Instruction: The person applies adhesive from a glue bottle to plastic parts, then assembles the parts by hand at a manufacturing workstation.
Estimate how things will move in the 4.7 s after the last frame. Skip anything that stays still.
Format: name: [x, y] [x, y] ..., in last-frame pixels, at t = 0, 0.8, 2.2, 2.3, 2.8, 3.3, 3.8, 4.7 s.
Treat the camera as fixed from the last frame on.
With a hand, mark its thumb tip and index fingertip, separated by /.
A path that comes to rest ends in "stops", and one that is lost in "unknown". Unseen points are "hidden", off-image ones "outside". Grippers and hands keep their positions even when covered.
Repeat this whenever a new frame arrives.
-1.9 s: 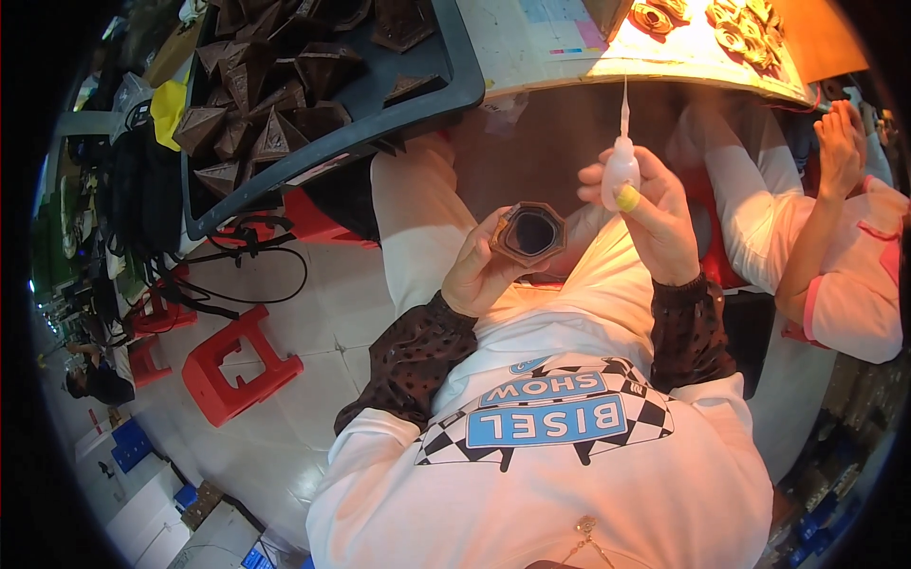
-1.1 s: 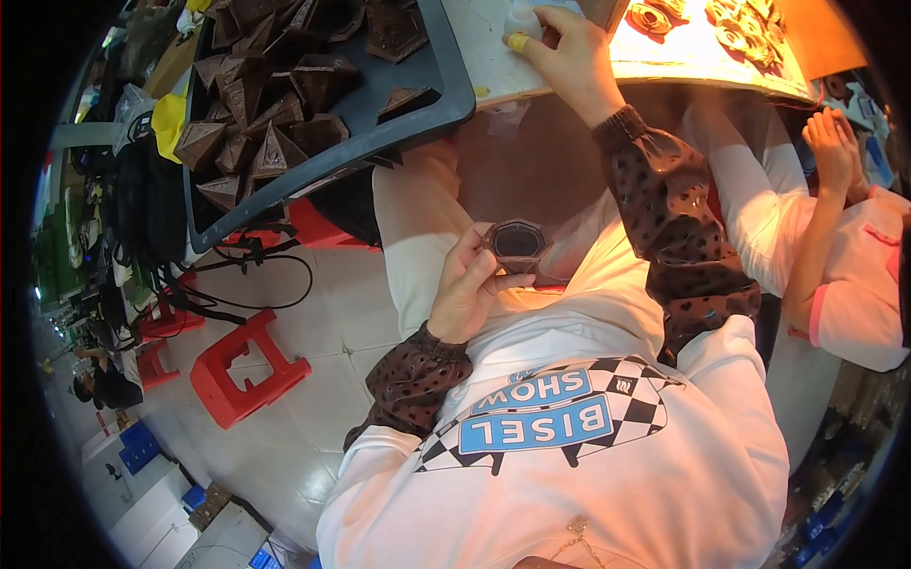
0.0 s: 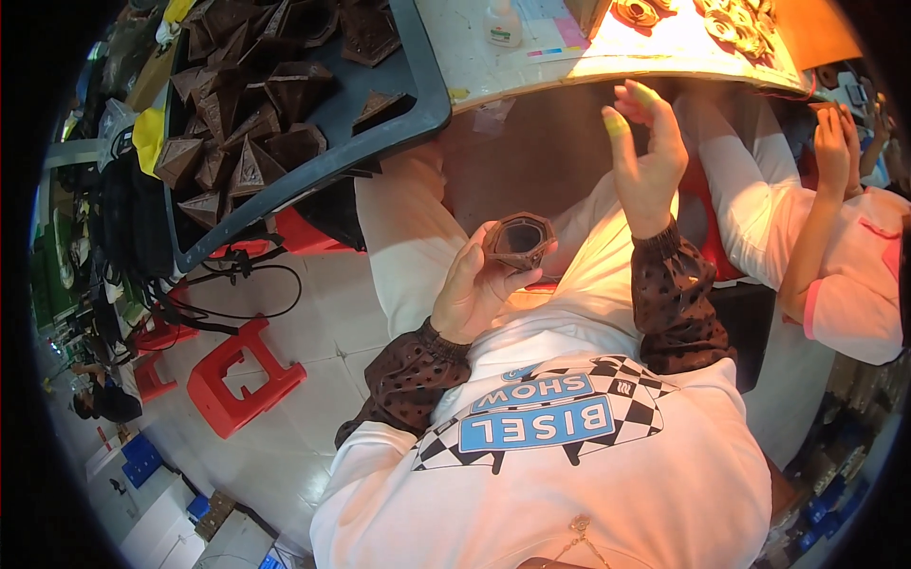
brown faceted plastic cone: [520, 240] [556, 231] [537, 200] [530, 201] [543, 218] [549, 228] [542, 232] [545, 250]
beige polygonal plastic ring cap: hidden hidden hidden hidden [673, 23] [708, 25] [620, 187] [566, 251]
left hand: [472, 242]/[517, 216] [533, 237]/[552, 213] [518, 234]/[538, 178] [517, 231]/[533, 178] [523, 244]/[545, 191] [520, 251]/[552, 199] [522, 260]/[537, 202] [562, 296]/[558, 216]
right hand: [605, 113]/[629, 87] [667, 162]/[670, 151] outside outside [691, 43]/[685, 25] [707, 55]/[707, 46] [642, 224]/[640, 209] [594, 295]/[590, 272]

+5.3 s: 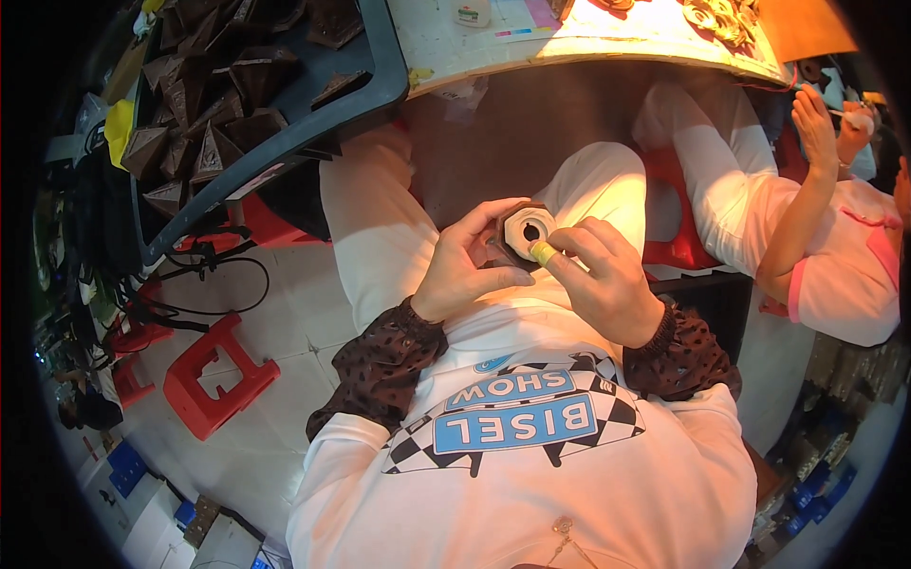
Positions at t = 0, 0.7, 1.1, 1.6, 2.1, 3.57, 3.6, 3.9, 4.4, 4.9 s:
brown faceted plastic cone: [512, 236] [518, 239] [520, 242] [519, 253] [507, 243] [497, 226] [497, 227] [491, 224] [484, 235] [487, 239]
beige polygonal plastic ring cap: [528, 233] [526, 241] [524, 244] [520, 259] [507, 241] [495, 223] [494, 223] [492, 221] [482, 231] [486, 234]
left hand: [531, 283]/[528, 201] [523, 229]/[527, 210] [522, 225]/[526, 214] [523, 247]/[522, 227] [513, 224]/[513, 209] [513, 219]/[504, 195] [513, 219]/[504, 194] [496, 212]/[500, 189] [494, 220]/[498, 195] [493, 214]/[495, 207]
right hand: [559, 276]/[554, 254] [556, 276]/[540, 258] [552, 255]/[563, 233] [538, 243]/[557, 236] [527, 242]/[546, 248] [487, 217]/[499, 228] [489, 218]/[500, 230] [510, 203]/[506, 241] [501, 238]/[519, 243] [489, 253]/[506, 250]

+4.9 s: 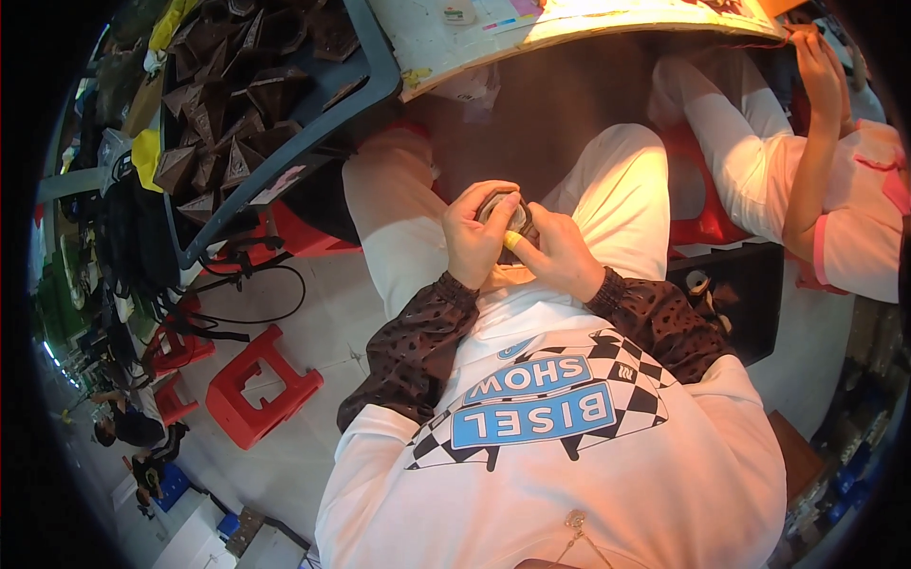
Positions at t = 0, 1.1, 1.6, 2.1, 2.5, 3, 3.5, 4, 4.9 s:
white glue bottle with thin nozzle: [457, 10] [457, 10] [455, 6] [533, 27] [645, 172] [584, 185] [601, 180] [609, 185] [566, 192]
brown faceted plastic cone: hidden hidden [337, 42] [266, 79] [488, 189] [530, 193] [519, 191] [509, 202] [512, 223]
left hand: [509, 197]/[511, 191] [338, 64]/[337, 38] [319, 57]/[343, 21] [200, 95]/[283, 26] [417, 169]/[480, 148] [481, 166]/[526, 163] [475, 186]/[514, 165] [452, 186]/[511, 175] [466, 187]/[523, 191]
right hand: [509, 235]/[526, 232] [704, 236]/[712, 249] [458, 29]/outside [525, 35]/[532, 28] [641, 173]/[639, 156] [608, 175]/[573, 169] [623, 169]/[603, 175] [620, 171]/[606, 180] [565, 183]/[575, 187]

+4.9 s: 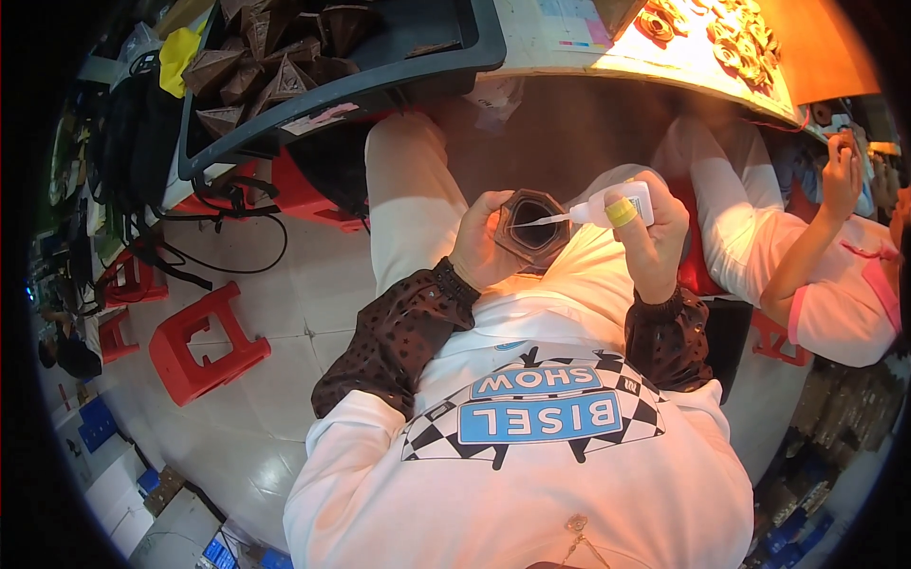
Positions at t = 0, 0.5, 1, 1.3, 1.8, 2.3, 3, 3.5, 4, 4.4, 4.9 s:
white glue bottle with thin nozzle: [615, 206] [609, 205] [613, 201] [626, 195] [653, 182] [666, 183] [664, 186] [675, 188] [675, 194] [676, 200] [666, 208]
brown faceted plastic cone: [532, 228] [533, 228] [534, 226] [538, 222] [543, 210] [542, 209] [542, 211] [537, 209] [523, 197] [512, 192] [513, 186]
left hand: [497, 183]/[550, 201] [500, 186]/[550, 201] [498, 185]/[549, 199] [498, 184]/[549, 192] [492, 191]/[540, 190] [496, 196]/[533, 189] [502, 198]/[532, 191] [511, 204]/[528, 189] [505, 212]/[511, 173] [504, 213]/[511, 166] [504, 221]/[514, 158]
right hand: [607, 201]/[610, 207] [602, 200]/[607, 205] [604, 196]/[608, 202] [614, 191]/[615, 200] [642, 171]/[628, 186] [643, 179]/[630, 190] [635, 182]/[626, 196] [654, 184]/[636, 196] unknown

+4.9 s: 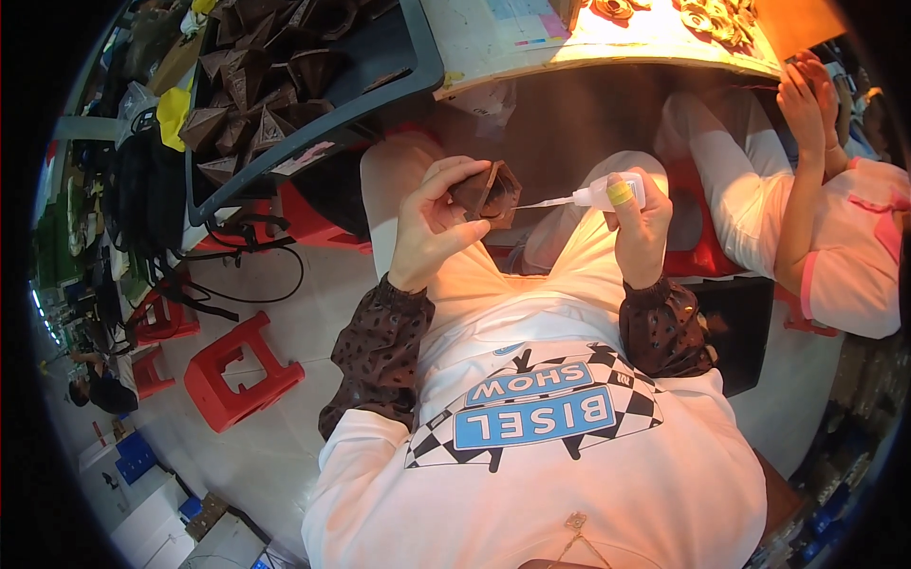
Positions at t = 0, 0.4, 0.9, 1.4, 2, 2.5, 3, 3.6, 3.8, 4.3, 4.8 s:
white glue bottle with thin nozzle: [612, 192] [601, 192] [592, 193] [590, 192] [593, 189] [598, 185] [596, 186] [609, 176] [609, 177] [617, 173] [594, 126]
right hand: [612, 180]/[607, 196] [602, 182]/[600, 193] [594, 184]/[594, 194] [590, 185]/[593, 195] [594, 181]/[595, 189] [596, 176]/[597, 184] [593, 181]/[594, 188] [631, 162]/[614, 175] [628, 162]/[610, 175] [632, 164]/[607, 164] [601, 124]/[584, 116]

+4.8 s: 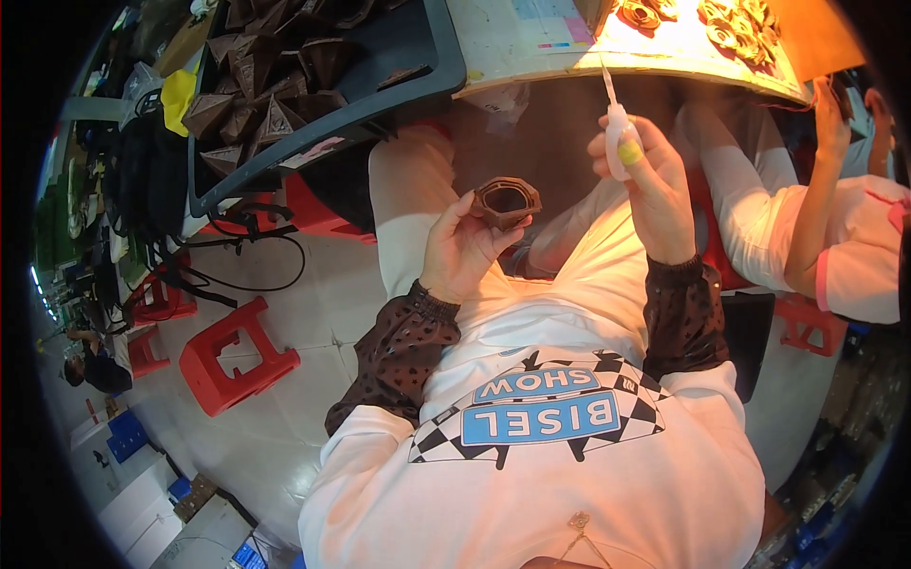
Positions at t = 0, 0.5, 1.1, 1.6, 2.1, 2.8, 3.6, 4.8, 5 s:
white glue bottle with thin nozzle: [622, 144] [519, 14] [502, 24] stops
brown faceted plastic cone: [507, 202] [515, 209] [522, 212] [530, 210] [552, 183] [518, 179] [534, 198] [539, 209] [545, 223]
beige polygonal plastic ring cap: hidden hidden hidden hidden hidden hidden hidden [702, 62] [604, 198]
left hand: [465, 193]/[502, 187] [472, 197]/[520, 193] [480, 199]/[533, 198] [488, 197]/[535, 194] [511, 166]/[558, 164] [487, 161]/[530, 158] [502, 183]/[545, 184] [494, 193]/[533, 182] [507, 203]/[543, 194]
right hand: [623, 136]/[605, 125] [515, 33]/[533, 21] [499, 45]/[522, 27] [526, 63]/[549, 24] [639, 135]/[660, 118] [690, 25]/[702, 23] [674, 36]/[673, 23] [707, 77]/[706, 63] [631, 225]/[631, 213]

